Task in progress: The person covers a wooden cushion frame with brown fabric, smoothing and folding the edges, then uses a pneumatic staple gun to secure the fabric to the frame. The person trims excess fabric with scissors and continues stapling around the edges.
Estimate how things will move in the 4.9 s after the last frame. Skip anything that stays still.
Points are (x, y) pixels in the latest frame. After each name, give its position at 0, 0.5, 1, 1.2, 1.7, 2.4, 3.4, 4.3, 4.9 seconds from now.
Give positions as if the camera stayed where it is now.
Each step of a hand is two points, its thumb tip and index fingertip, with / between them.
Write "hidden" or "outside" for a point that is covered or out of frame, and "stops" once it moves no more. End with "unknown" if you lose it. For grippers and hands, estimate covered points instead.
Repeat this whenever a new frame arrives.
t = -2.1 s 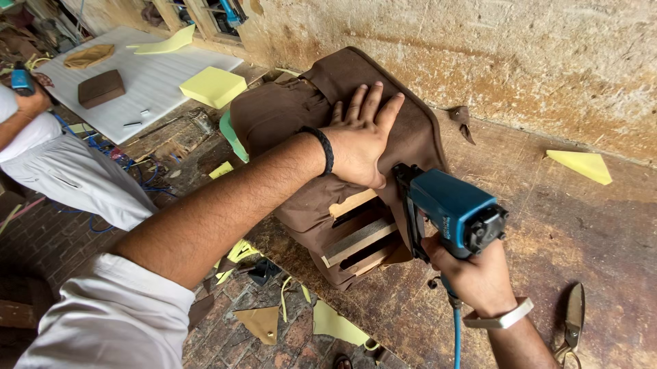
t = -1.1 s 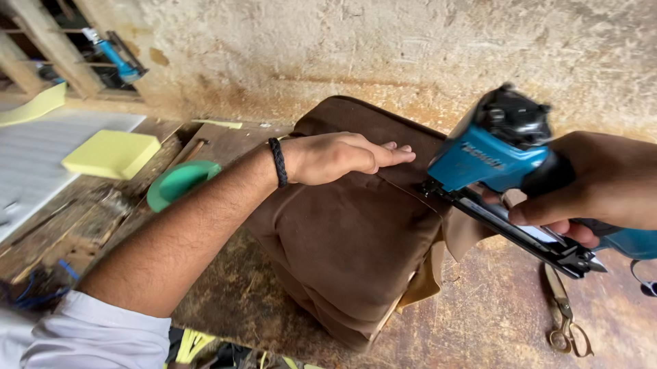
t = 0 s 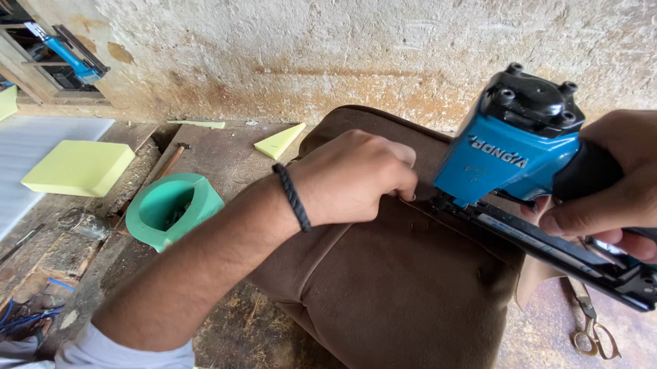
blue pneumatic staple gun: (529, 169) (486, 148) (457, 142) (446, 134) (550, 130) outside (213, 257) (255, 252) (255, 250)
brown fabric-covered cushion frame: (395, 251) (398, 249) (395, 247) (393, 249) (391, 243) (347, 274) stops
strip of staples: hidden hidden hidden hidden hidden hidden hidden (226, 232) (192, 202)
left hand: (385, 182)/(410, 195) (357, 171)/(376, 174) (336, 128)/(354, 131) (326, 113)/(342, 120) (324, 114)/(343, 124) outside (173, 275)/(166, 235) (216, 223)/(221, 221) (184, 199)/(182, 194)
right hand: (546, 233)/(544, 208) (487, 200)/(515, 190) (440, 181)/(490, 184) (436, 177)/(483, 179) (546, 141)/(497, 148) outside/(573, 365) (200, 274)/(203, 253) (258, 259)/(255, 244) (256, 264)/(251, 246)

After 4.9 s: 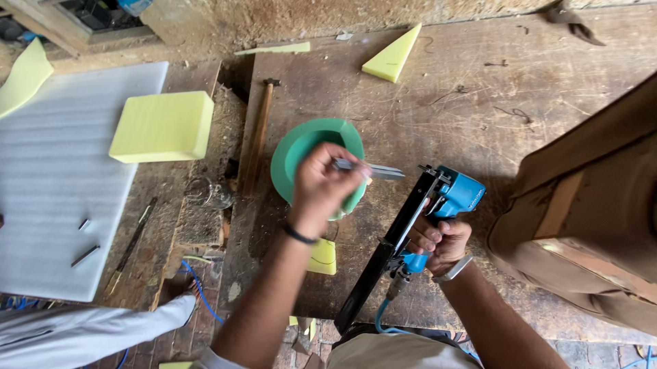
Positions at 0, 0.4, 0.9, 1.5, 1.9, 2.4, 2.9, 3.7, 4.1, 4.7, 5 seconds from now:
blue pneumatic staple gun: (436, 210) (445, 211) (456, 214) (459, 179) (573, 150) outside outside outside outside outside outside
brown fabric-covered cushion frame: (585, 220) (585, 220) (585, 220) (585, 220) (585, 220) outside outside outside outside outside outside
strip of staples: (372, 169) (418, 226) (431, 228) hidden hidden hidden hidden hidden hidden hidden hidden
left hand: (362, 168)/(353, 161) (410, 223)/(411, 213) (420, 222)/(425, 205) (335, 205)/(359, 202) (434, 149)/(483, 190) outside outside outside (621, 88)/(649, 76) (622, 70)/(648, 60) outside
right hand: (447, 227)/(427, 206) (452, 228)/(434, 205) (461, 228)/(443, 207) (455, 191)/(442, 183) (538, 172)/(516, 185) outside outside outside outside outside outside

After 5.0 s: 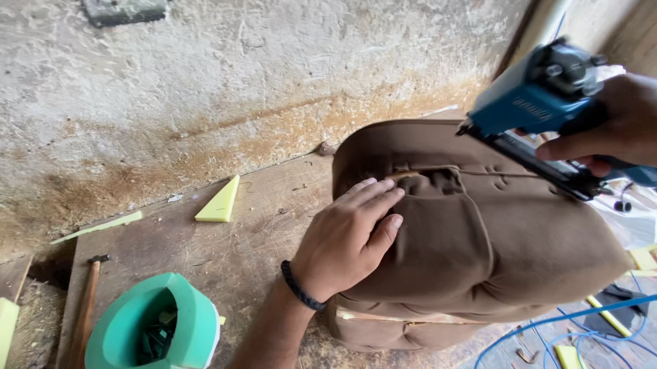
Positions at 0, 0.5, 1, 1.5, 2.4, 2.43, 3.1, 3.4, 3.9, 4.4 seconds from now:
blue pneumatic staple gun: (549, 118) (581, 207) (485, 253) (498, 285) outside outside outside (503, 280) (610, 222) outside
brown fabric-covered cushion frame: (462, 231) (489, 228) (566, 245) (477, 263) (428, 286) (427, 286) (388, 295) (406, 283) (401, 285) (382, 284)
left hand: (400, 223)/(394, 193) (582, 270)/(514, 203) (593, 255)/(548, 202) (504, 241)/(516, 199) (472, 191)/(458, 203) (470, 190)/(456, 202) (481, 221)/(457, 180) (467, 224)/(439, 172) (471, 231)/(450, 168) (454, 229)/(438, 166)
right hand: (545, 153)/(575, 145) (578, 229)/(576, 212) (490, 272)/(477, 246) (470, 292)/(459, 275) (483, 229)/(467, 238) (483, 229)/(467, 239) (446, 249)/(446, 263) (470, 319)/(457, 293) (497, 257)/(480, 244) (519, 238)/(505, 222)

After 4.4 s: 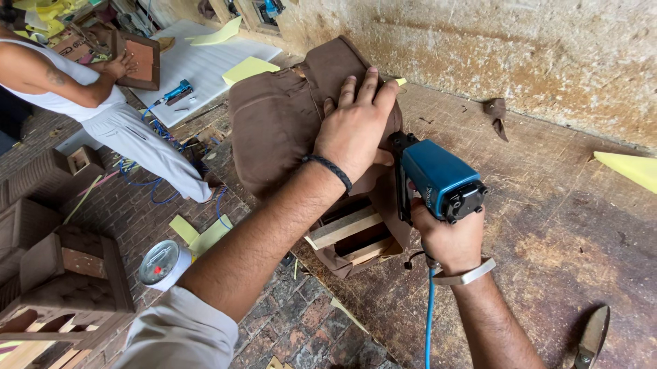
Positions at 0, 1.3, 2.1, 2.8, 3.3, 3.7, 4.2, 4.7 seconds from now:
blue pneumatic staple gun: (436, 184) (406, 207) (428, 254) (452, 312) stops
brown fabric-covered cushion frame: (316, 154) (326, 148) (325, 145) (325, 145) (325, 145) (298, 151) (291, 149) (305, 151)
large metal scissors: (590, 340) (590, 340) (590, 340) (592, 336) (605, 363) (503, 271) (445, 201) (451, 213)
left hand: (384, 159)/(389, 84) (370, 117)/(388, 81) (404, 125)/(403, 77) (362, 126)/(373, 119) (323, 220)/(334, 216) (323, 208)/(337, 209) (312, 217)/(326, 226) (316, 222)/(329, 227)
right hand: (417, 206)/(419, 183) (399, 223)/(403, 210) (428, 279)/(433, 270) outside/(588, 365) (562, 359)/(581, 365) (534, 343)/(544, 337) (507, 219)/(510, 236) (521, 257)/(546, 243)

